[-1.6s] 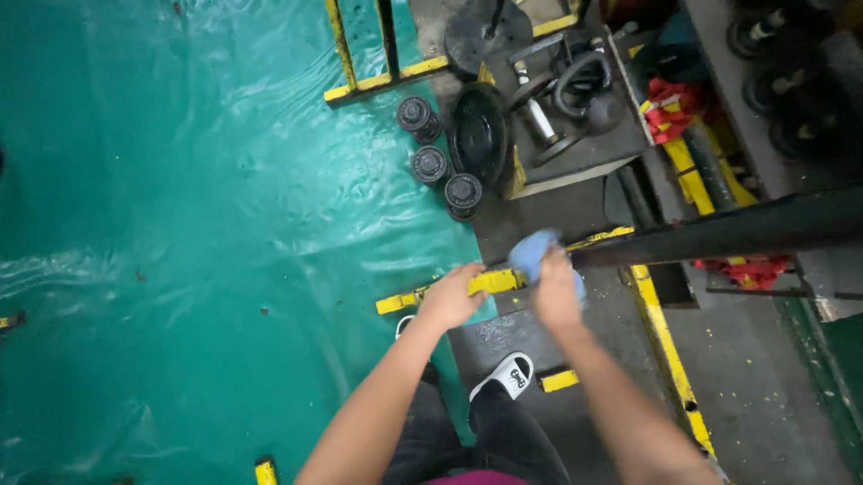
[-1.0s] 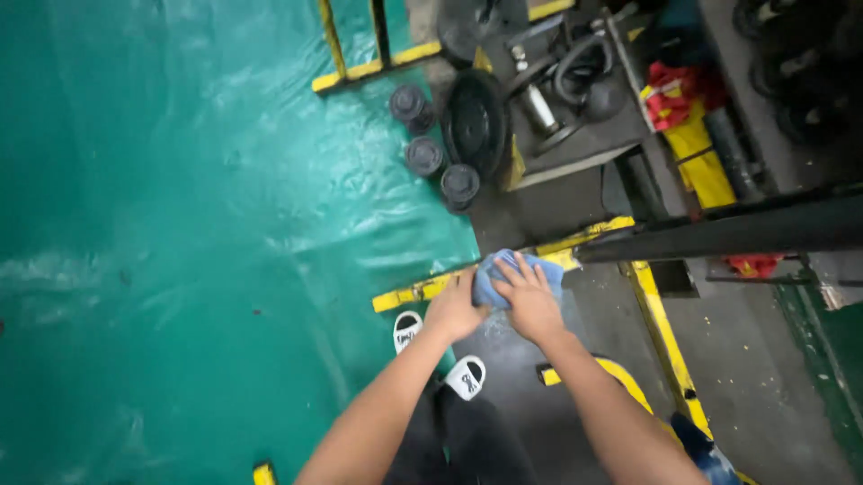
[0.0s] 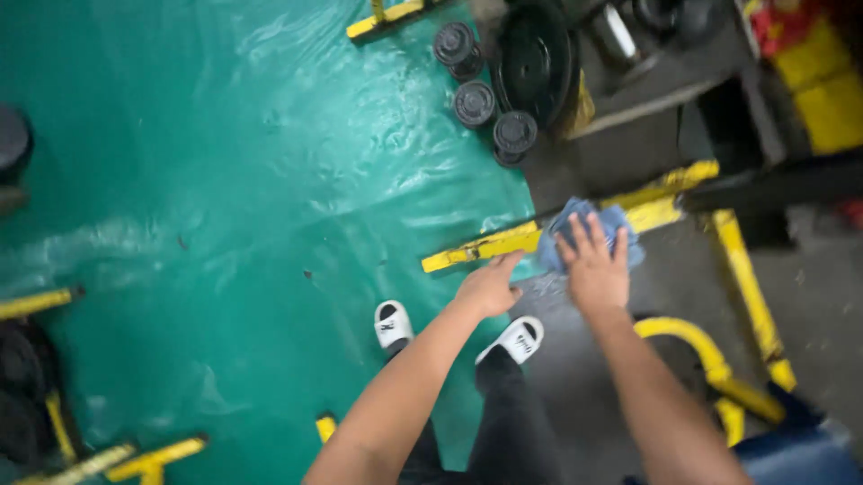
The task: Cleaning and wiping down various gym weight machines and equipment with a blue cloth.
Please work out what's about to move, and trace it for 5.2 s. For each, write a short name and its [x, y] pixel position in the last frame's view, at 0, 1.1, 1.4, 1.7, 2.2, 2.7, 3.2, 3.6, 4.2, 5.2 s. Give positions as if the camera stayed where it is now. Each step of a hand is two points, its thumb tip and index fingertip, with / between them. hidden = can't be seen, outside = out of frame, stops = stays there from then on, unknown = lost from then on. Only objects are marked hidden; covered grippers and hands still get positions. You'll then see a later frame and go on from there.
blue cloth: [588, 237] [510, 259] [567, 232] [485, 250] [445, 259] [438, 266] [444, 279] [387, 279] [233, 239] outside
left hand: [518, 294]/[518, 249] [487, 263]/[497, 246] [525, 239]/[535, 228] [461, 265]/[470, 241] [429, 288]/[426, 261] [426, 289]/[422, 261] [435, 277]/[414, 248] [375, 274]/[354, 229] [194, 262]/[178, 222] outside
right hand: [574, 264]/[560, 236] [493, 265]/[494, 252] [539, 242]/[551, 226] [474, 267]/[471, 247] [440, 273]/[432, 262] [439, 278]/[431, 267] [441, 279]/[443, 270] [404, 260]/[400, 253] [267, 197]/[264, 190] outside

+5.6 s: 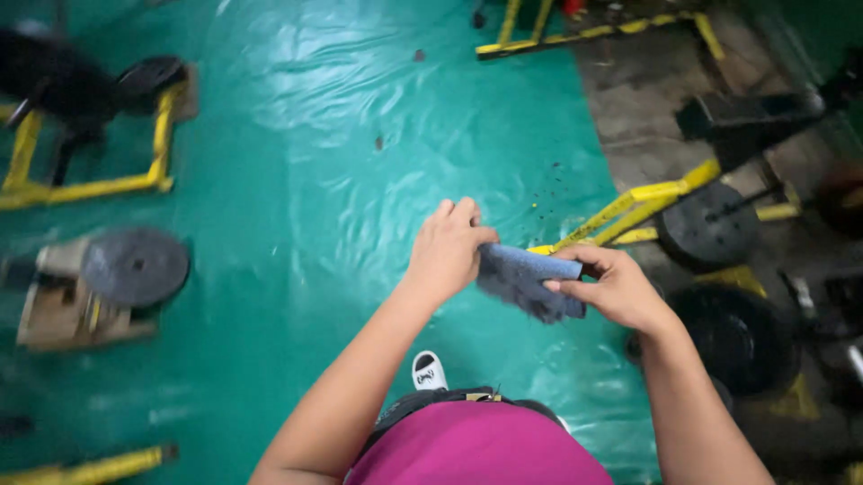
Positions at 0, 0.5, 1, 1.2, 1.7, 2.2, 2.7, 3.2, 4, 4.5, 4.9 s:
blue cloth: [531, 280] [599, 228] [750, 166] [754, 111] [741, 135] [746, 139] [758, 158] [730, 181] [668, 187] [591, 242] [579, 245]
left hand: [474, 257]/[494, 249] [597, 235]/[596, 202] [720, 121]/[703, 90] [714, 110]/[707, 82] [709, 118]/[712, 92] [715, 113]/[714, 93] [714, 119]/[714, 101] [713, 122]/[704, 92] [659, 199]/[662, 176] [581, 256]/[582, 234] [573, 250]/[577, 234]
right hand: [552, 295]/[550, 275] [636, 243]/[652, 225] [785, 138]/[800, 127] [754, 100]/[806, 63] [730, 112]/[750, 94] [750, 131]/[779, 106] [801, 138]/[800, 138] [757, 158]/[741, 166] [649, 202]/[661, 186] [580, 263]/[578, 249] [571, 253]/[571, 245]

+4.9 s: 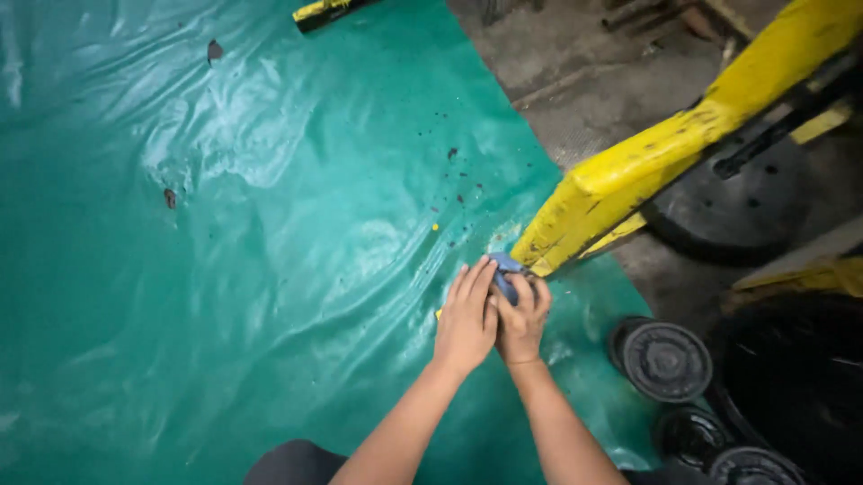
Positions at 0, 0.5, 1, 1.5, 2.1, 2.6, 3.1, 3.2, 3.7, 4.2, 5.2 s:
blue cloth: [506, 275] [484, 307] [480, 376] [589, 188] [548, 373] hidden hidden hidden hidden hidden hidden
left hand: [492, 293]/[491, 257] [478, 333]/[464, 298] [459, 349]/[447, 320] [569, 231]/[585, 163] [523, 346]/[462, 180] unknown
right hand: [497, 290]/[492, 276] [482, 330]/[482, 299] [464, 354]/[459, 336] [590, 224]/[599, 169] [546, 350]/[542, 196] unknown

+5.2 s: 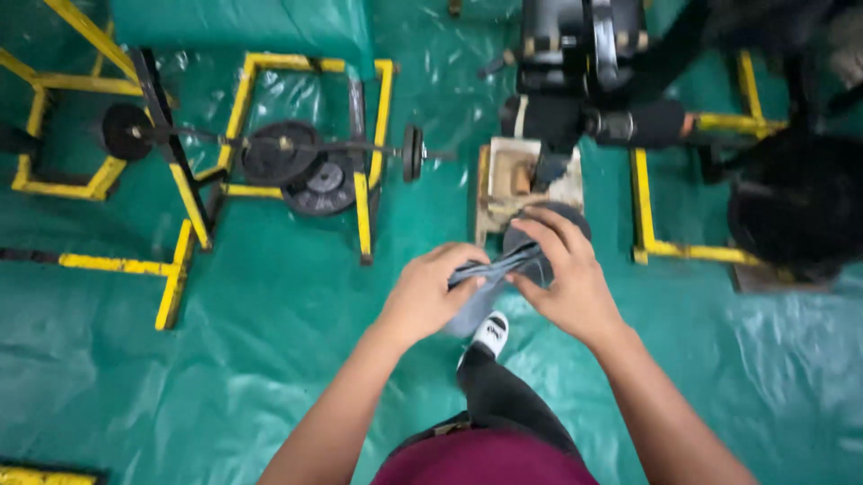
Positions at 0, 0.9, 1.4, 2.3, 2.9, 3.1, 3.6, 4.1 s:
blue cloth: [488, 283] outside outside outside outside outside outside outside
left hand: [481, 284]/[481, 261] outside outside outside outside outside outside outside
right hand: [511, 276]/[518, 221] outside outside [807, 34]/outside outside outside outside outside

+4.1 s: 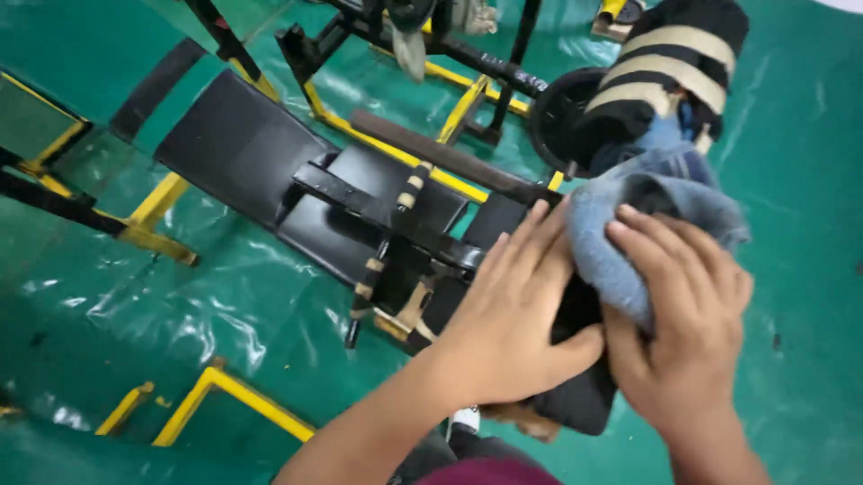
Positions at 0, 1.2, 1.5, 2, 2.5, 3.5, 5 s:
blue cloth: [650, 226] [654, 223] [630, 287] [364, 132] [401, 113] [457, 141] [457, 267]
left hand: [595, 331]/[577, 211] [625, 336]/[605, 152] [525, 337]/[589, 187] [314, 186]/[336, 97] [389, 120]/[405, 119] [381, 115]/[399, 122] [404, 251]/[435, 238]
right hand: [612, 299]/[616, 231] [640, 276]/[645, 220] [550, 359]/[575, 287] [334, 198]/[329, 133] [383, 137]/[396, 111] [417, 134]/[463, 133] [433, 268]/[444, 265]

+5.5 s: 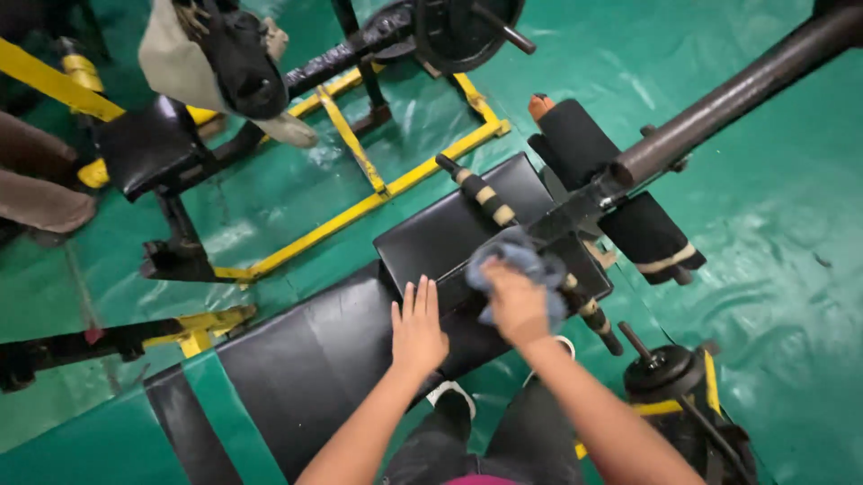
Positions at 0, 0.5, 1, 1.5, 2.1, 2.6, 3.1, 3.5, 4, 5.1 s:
blue cloth: [515, 272] [494, 268] [514, 278] [611, 265] [599, 204] [529, 313] [448, 348] [414, 381] outside outside
left hand: [438, 336]/[428, 281] [417, 337]/[411, 285] [455, 323]/[446, 273] [540, 279]/[552, 237] [522, 255]/[523, 218] [464, 362]/[483, 328] [402, 406]/[411, 363] [364, 410]/[380, 377] outside outside
right hand: [495, 290]/[484, 269] [483, 291]/[471, 268] [498, 294]/[500, 265] [599, 268]/[620, 246] [570, 228]/[575, 195] [515, 336]/[513, 313] [432, 380]/[434, 353] [396, 421]/[391, 389] outside outside

